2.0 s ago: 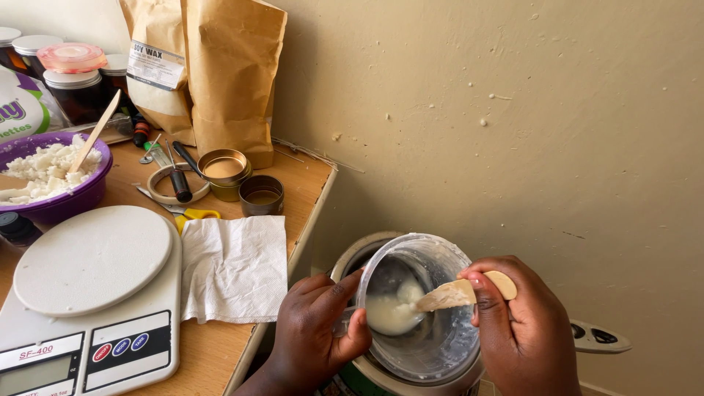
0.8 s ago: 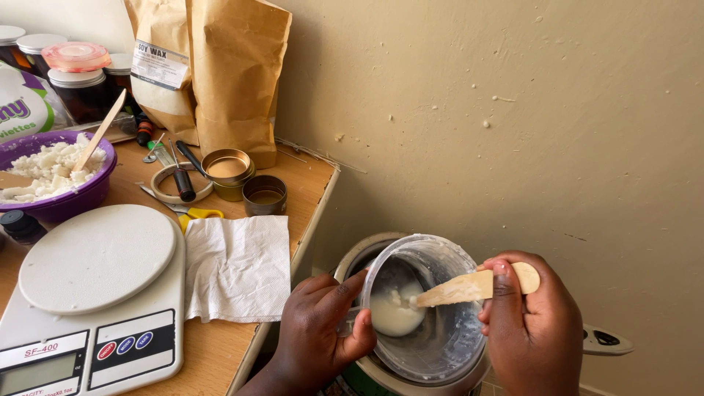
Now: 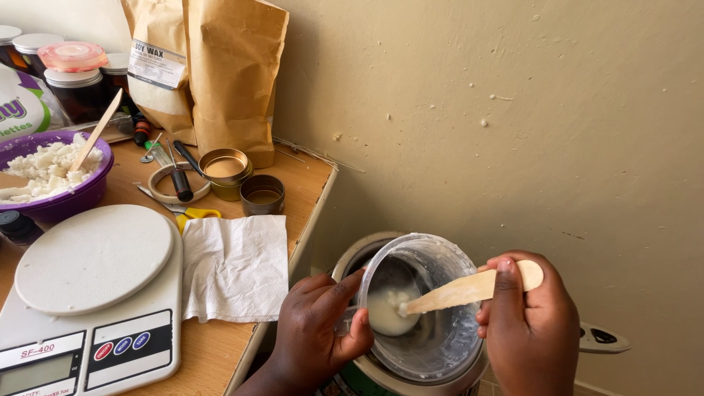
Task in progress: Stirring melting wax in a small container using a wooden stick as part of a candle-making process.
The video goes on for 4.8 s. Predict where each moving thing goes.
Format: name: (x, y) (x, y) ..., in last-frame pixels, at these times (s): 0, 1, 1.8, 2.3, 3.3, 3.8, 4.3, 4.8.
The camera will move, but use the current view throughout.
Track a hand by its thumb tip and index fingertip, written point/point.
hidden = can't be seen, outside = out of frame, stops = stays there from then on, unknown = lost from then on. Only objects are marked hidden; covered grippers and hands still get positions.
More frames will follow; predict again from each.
wax-coated wooden stirring stick: (473, 288) (465, 287) (442, 284) (439, 296) (459, 290) (417, 297) (445, 281) (434, 297)
right hand: (513, 262)/(490, 270) (496, 262)/(478, 272) (455, 288)/(436, 289) (460, 272)/(449, 274) (477, 274)/(464, 279) (435, 280)/(416, 286) (463, 288)/(441, 285) (457, 275)/(440, 285)

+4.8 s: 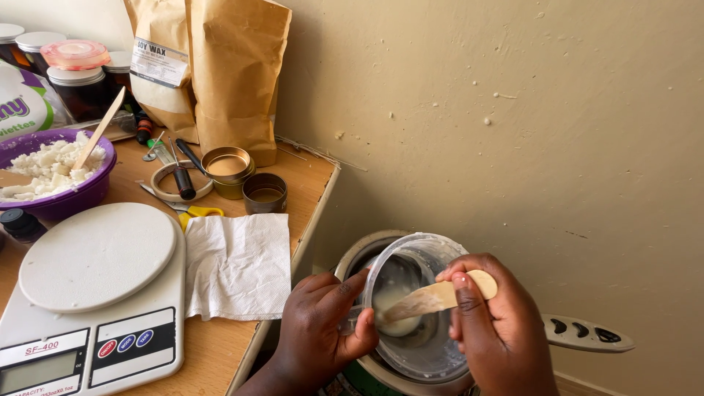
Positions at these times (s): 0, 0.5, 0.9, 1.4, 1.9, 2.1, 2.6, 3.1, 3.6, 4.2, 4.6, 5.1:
clear plastic measuring jug: (422, 307) (422, 308) (429, 319) (424, 304) (422, 306) (422, 306) (422, 309) (425, 302) (422, 303) (422, 299) stops
wax-coated wooden stirring stick: (438, 296) (438, 276) (477, 254) (501, 201) (589, 194) (560, 229) (462, 242) (545, 209) (572, 275) (515, 255) (473, 218) (460, 227)
left hand: (373, 308)/(372, 270) (373, 307)/(371, 272) (363, 306)/(375, 273) (367, 304)/(370, 271) (366, 301)/(365, 274) (366, 302)/(364, 271) (360, 302)/(367, 267) (367, 303)/(369, 270) (364, 299)/(364, 271) (363, 300)/(369, 269) (358, 298)/(366, 274) (355, 295)/(364, 268)
right hand: (461, 274)/(444, 284) (465, 275)/(446, 273) (511, 218)/(490, 231) (532, 155)/(518, 170) (668, 137)/(628, 156) (624, 174)/(596, 170) (472, 202)/(482, 218) (591, 160)/(599, 176) (653, 236)/(639, 241) (549, 231)/(529, 235) (497, 187)/(483, 195) (480, 205)/(461, 211)

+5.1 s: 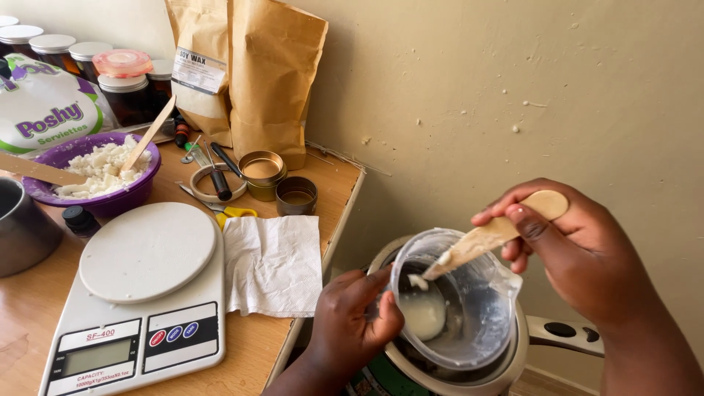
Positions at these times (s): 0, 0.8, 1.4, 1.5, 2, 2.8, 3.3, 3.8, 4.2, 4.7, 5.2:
clear plastic measuring jug: (454, 298) (450, 299) (456, 310) (455, 308) (464, 315) (457, 304) (453, 302) (452, 301) (453, 302) (452, 301) (453, 308)
wax-coated wooden stirring stick: (496, 232) (444, 230) (462, 239) (469, 246) (502, 266) (542, 232) (601, 255) (591, 271) (592, 251) (574, 240) (508, 287)
right hand: (517, 212)/(497, 217) (449, 224)/(440, 233) (465, 224)/(448, 235) (469, 249)/(459, 248) (545, 224)/(534, 220) (581, 210)/(577, 214) outside/(681, 240) (643, 248)/(606, 236) (647, 232)/(619, 236) (638, 229)/(618, 229) (537, 259)/(509, 273)

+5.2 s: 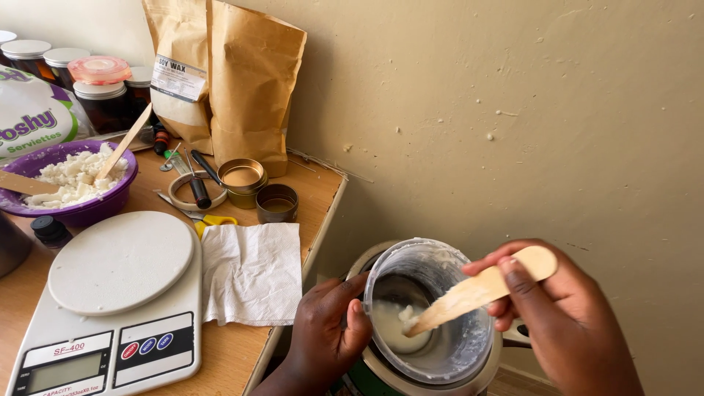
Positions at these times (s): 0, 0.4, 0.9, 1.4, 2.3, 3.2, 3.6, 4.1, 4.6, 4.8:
wax-coated wooden stirring stick: (481, 289) (564, 256) (444, 285) (473, 308) (445, 314) (453, 281) (466, 285) (444, 291) stops
left hand: (360, 300)/(374, 276) (362, 300)/(380, 276) (368, 306)/(383, 281) stops
right hand: (507, 262)/(482, 275) (616, 239)/(594, 240) (460, 273)/(452, 284) (487, 302)/(471, 304) (460, 302)/(439, 304) (482, 266)/(468, 266) (503, 273)/(491, 270) (473, 276)/(459, 273) stops

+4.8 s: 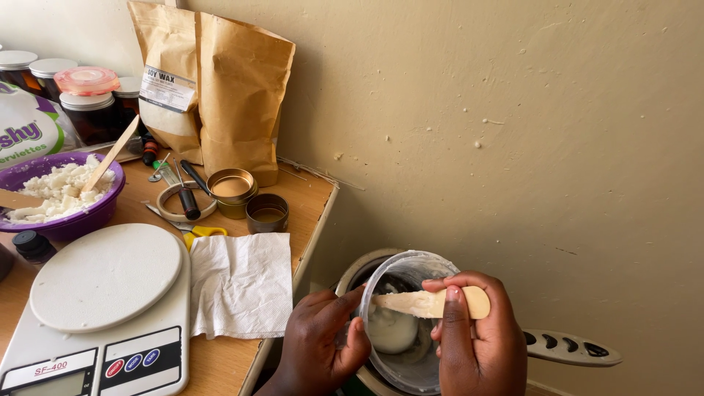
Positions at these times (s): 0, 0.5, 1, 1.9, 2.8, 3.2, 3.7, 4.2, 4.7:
wax-coated wooden stirring stick: (431, 304) (424, 306) (417, 306) (428, 305) (437, 296) (427, 322) (443, 297) (454, 310) (424, 320)
right hand: (457, 289)/(445, 288) (448, 291)/(432, 293) (437, 292)/(419, 293) (454, 290)/(435, 290) (459, 288)/(442, 284) (443, 303)/(430, 308) (461, 289)/(441, 283) (469, 290)/(456, 288) (435, 300)/(422, 309)

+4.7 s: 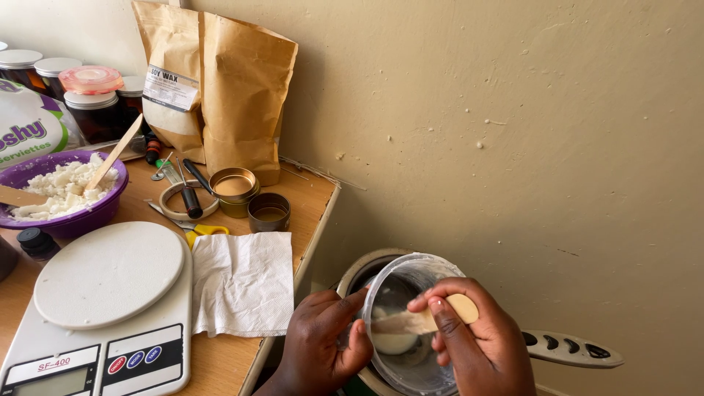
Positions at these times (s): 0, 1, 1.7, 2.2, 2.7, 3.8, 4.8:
wax-coated wooden stirring stick: (425, 319) (439, 303) (434, 298) (453, 299) (445, 321) (427, 315) (448, 305)
right hand: (435, 298)/(422, 308) (447, 295)/(429, 291) (452, 287)/(437, 283) (469, 289)/(455, 285) (463, 293)/(449, 297) (441, 298)/(424, 302) (458, 313)/(439, 301)

